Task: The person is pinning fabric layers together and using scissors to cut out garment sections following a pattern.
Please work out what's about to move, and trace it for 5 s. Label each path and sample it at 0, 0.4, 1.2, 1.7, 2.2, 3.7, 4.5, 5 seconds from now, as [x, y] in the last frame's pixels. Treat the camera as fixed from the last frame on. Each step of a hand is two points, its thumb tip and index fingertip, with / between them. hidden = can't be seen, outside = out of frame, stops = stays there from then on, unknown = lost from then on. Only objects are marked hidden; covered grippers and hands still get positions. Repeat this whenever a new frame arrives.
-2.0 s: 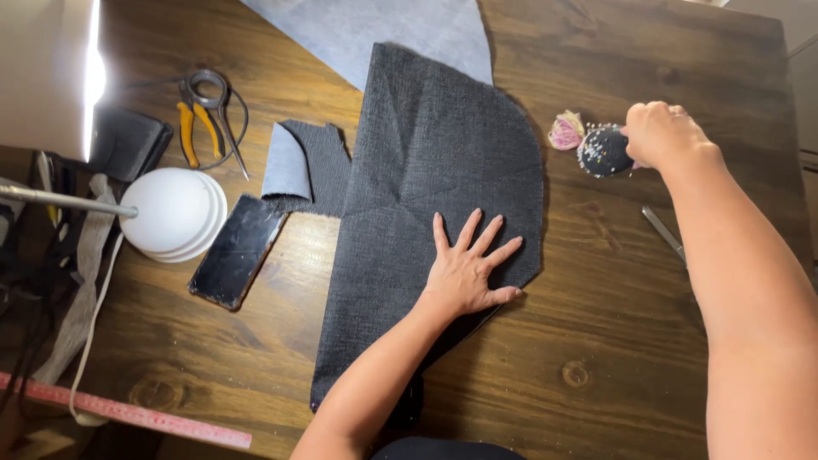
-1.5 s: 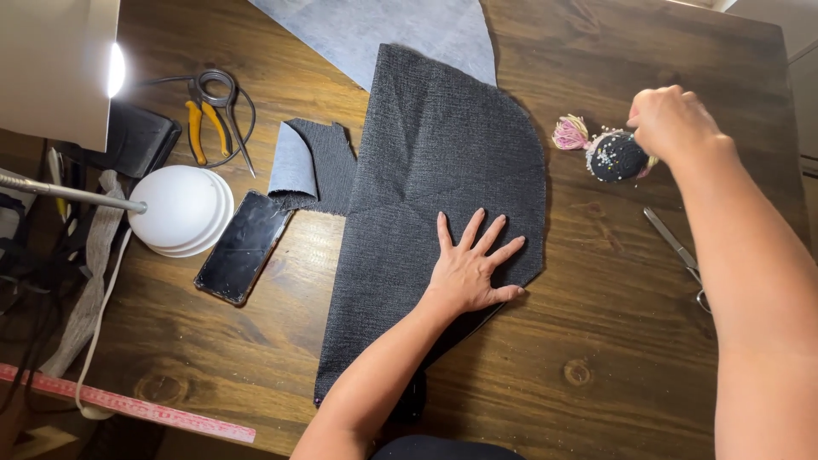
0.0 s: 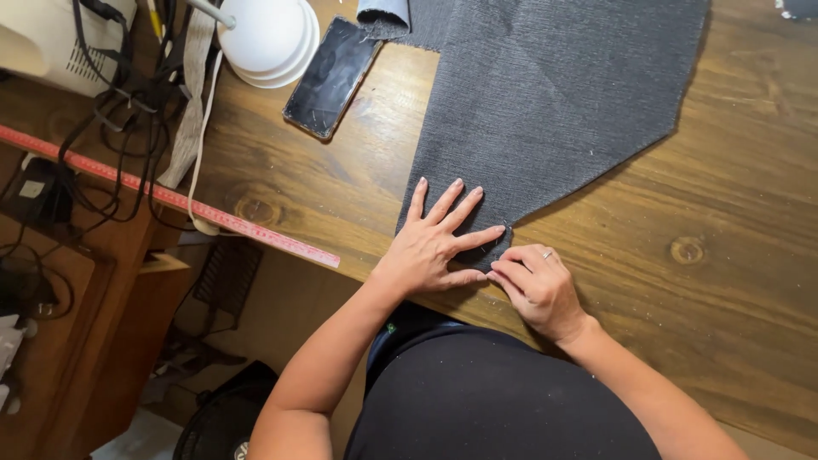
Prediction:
dark denim fabric panel: [543, 83] [544, 86] [553, 65] [556, 55] [554, 59] [546, 53] stops
left hand: [485, 280]/[503, 230] [486, 277]/[499, 230] [484, 278]/[499, 224] [493, 272]/[504, 221] [545, 266]/[542, 259] [423, 241]/[399, 230] [418, 246]/[408, 238] [419, 239]/[413, 240]
right hand: [491, 272]/[493, 267] [492, 272]/[504, 274] [492, 265]/[500, 267] [505, 282]/[508, 288] [551, 276]/[552, 283] outside outside outside

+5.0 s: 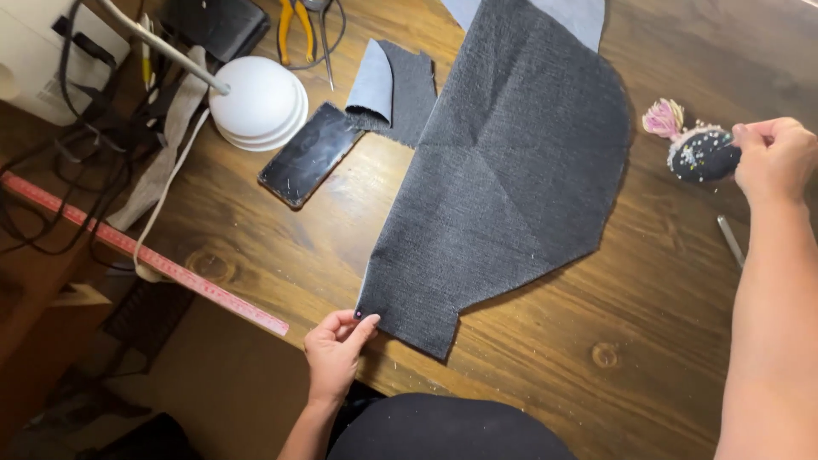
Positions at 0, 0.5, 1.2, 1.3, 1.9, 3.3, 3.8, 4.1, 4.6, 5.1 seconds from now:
dark denim fabric panel: [505, 179] [502, 178] [521, 173] [511, 186] [469, 192] [454, 206] [450, 203] [474, 212] [557, 324] [505, 300]
pincushion with pink tassel: [703, 153] [703, 153] [703, 153] [703, 153] [703, 153] [702, 166] [706, 178] stops
left hand: [375, 320]/[369, 319] [382, 308]/[374, 301] [379, 319]/[376, 314] [377, 320]/[369, 315] [310, 267]/[302, 267] [283, 267]/[276, 262] [286, 267]/[280, 261] [285, 265]/[281, 261] [374, 205]/[375, 203] [647, 343]/[673, 288]
right hand: [737, 125]/[740, 136] [574, 156]/[572, 155] [378, 288]/[377, 293] [458, 225]/[439, 227] [758, 131]/[764, 136] [748, 143]/[751, 151] [570, 157]/[617, 139] [585, 180]/[624, 166] [640, 394]/[652, 423] [588, 424]/outside

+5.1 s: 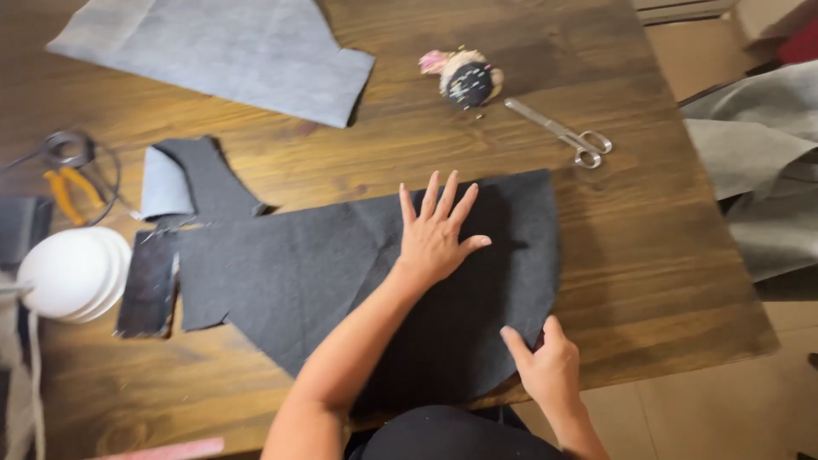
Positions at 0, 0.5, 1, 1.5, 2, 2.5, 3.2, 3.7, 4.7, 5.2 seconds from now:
dark denim fabric panel: [371, 287] [396, 271] [392, 259] [401, 222] [389, 227] [380, 239] [368, 246] [368, 250] [372, 242] [380, 252]
silver scissors: [562, 134] [562, 134] [562, 134] [562, 134] [596, 209] [646, 343] [564, 181] [562, 181] [617, 126] [578, 161]
left hand: [490, 241]/[475, 186] [504, 236]/[484, 184] [528, 191]/[518, 180] [543, 171]/[540, 164] [528, 164]/[532, 163] [528, 170]/[532, 167] [524, 186]/[526, 172] [524, 188]/[525, 177] [528, 175]/[508, 189] [538, 184]/[518, 192]
right hand: [506, 333]/[542, 348] [504, 204]/[527, 168] [536, 187]/[545, 164] [544, 167]/[551, 162] [616, 253]/[611, 218] [637, 380]/[642, 344] [579, 232]/[594, 191] [581, 221]/[591, 188] [586, 179]/[605, 169] [545, 197]/[577, 186]

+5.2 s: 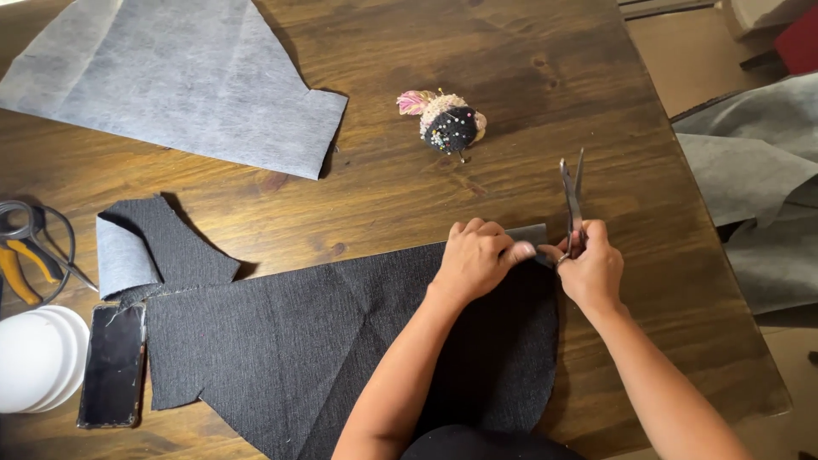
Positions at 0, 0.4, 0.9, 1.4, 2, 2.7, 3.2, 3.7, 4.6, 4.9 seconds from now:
dark denim fabric panel: [358, 345] [357, 346] [360, 355] [350, 350] [349, 349] [178, 350] stops
gray-backed fabric panel: [173, 83] [173, 83] [173, 83] [173, 83] [173, 83] [173, 83] [155, 90] [314, 291] [331, 357] [307, 401]
silver scissors: [574, 211] [552, 195] [560, 186] [580, 250] [562, 245] [631, 247] hidden hidden [502, 306] [574, 270]
left hand: [531, 249]/[510, 250] [520, 245]/[514, 224] [545, 242]/[542, 233] [523, 244]/[525, 237] [523, 248]/[523, 238] [482, 219]/[485, 200] [298, 150]/[299, 150] outside [387, 142]/[376, 150] [426, 177]/[424, 177]
right hand: [540, 248]/[574, 237] [530, 238]/[557, 207] [548, 236]/[559, 214] [604, 301]/[606, 260] [582, 290]/[599, 260] [613, 290]/[630, 283] unknown

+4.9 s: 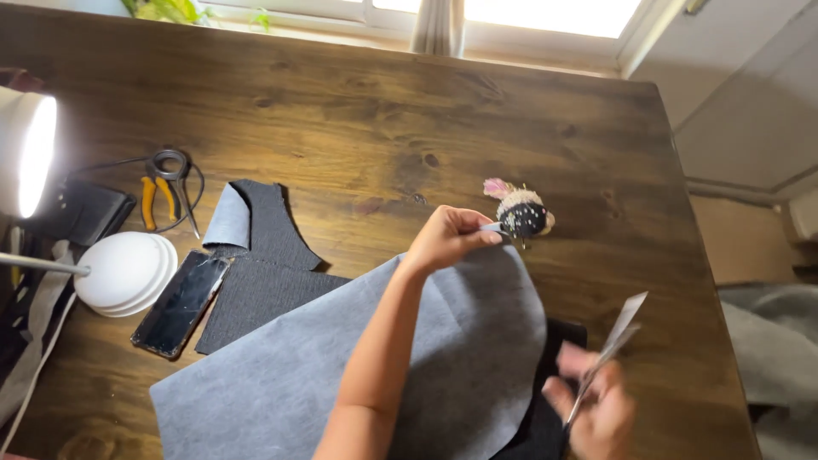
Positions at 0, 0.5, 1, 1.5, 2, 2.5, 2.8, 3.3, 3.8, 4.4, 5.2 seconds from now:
gray-backed fabric panel: [351, 371] [355, 365] [345, 368] [340, 367] [336, 368] [319, 381] [320, 406] [287, 380] [235, 318] [219, 338] [320, 371]
silver scissors: [601, 358] [621, 314] [586, 289] [586, 290] [629, 247] [603, 273] [597, 287] stops
pincushion with pink tassel: [523, 215] [523, 215] [523, 215] [523, 215] [523, 215] [523, 215] [523, 215] [414, 176] hidden hidden hidden
small curled denim scrap: [253, 224] [253, 224] [253, 224] [253, 224] [253, 224] [253, 224] [253, 224] [253, 224] [204, 222] hidden hidden
left hand: [500, 237]/[498, 237] [528, 253]/[527, 254] [525, 275]/[536, 264] [532, 283]/[538, 275] [532, 304]/[537, 304] [516, 418]/[516, 429] outside/[446, 435] outside/[335, 414] [279, 372]/[295, 351] [271, 393]/[293, 372] [260, 368]/[250, 322]
right hand: [545, 381]/[568, 374] [554, 331]/[574, 327] [599, 349]/[618, 304] [600, 342]/[627, 308] [619, 311]/[642, 293] [602, 310]/[617, 296] [510, 238]/[546, 198] [393, 195]/[413, 165] [126, 120]/[143, 87] [9, 143]/outside [493, 340]/[541, 338]

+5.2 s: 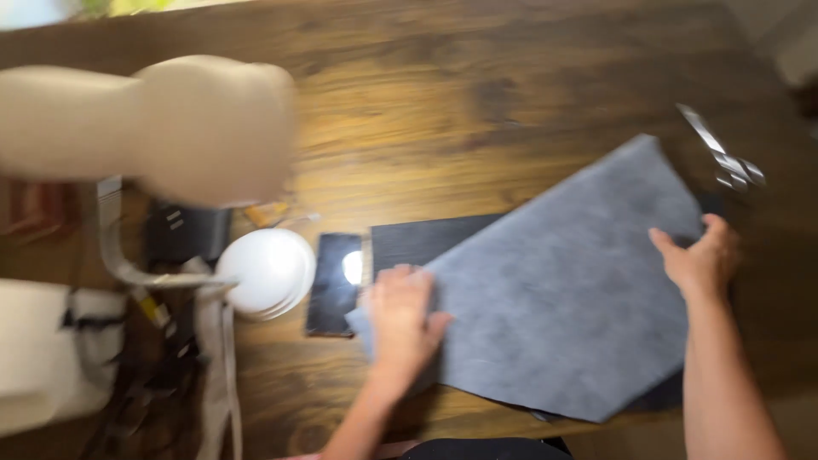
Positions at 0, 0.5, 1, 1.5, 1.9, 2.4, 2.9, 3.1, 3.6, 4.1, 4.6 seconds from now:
gray-backed fabric panel: [550, 294] [556, 280] [579, 302] [580, 301] [612, 302] [531, 293] [597, 311] [601, 310] [562, 255] [543, 216] [545, 191]
left hand: [449, 320]/[430, 280] [421, 257]/[417, 256] [496, 335]/[537, 275] [532, 410]/[527, 405] [636, 447]/[622, 335] [613, 274]/[620, 257] [548, 263]/[505, 146] [528, 305]/[469, 239] [468, 146]/[489, 131] [469, 4]/[467, 5] [567, 293]/[559, 217]
right hand: [651, 230]/[697, 215] [686, 248]/[699, 242] [716, 337]/[748, 326] [715, 345]/[735, 364] [762, 288]/[775, 317] [631, 388]/[642, 325] [682, 368]/[725, 347] [701, 366]/[767, 354] [752, 336]/[764, 330] [740, 237]/[736, 210] unknown

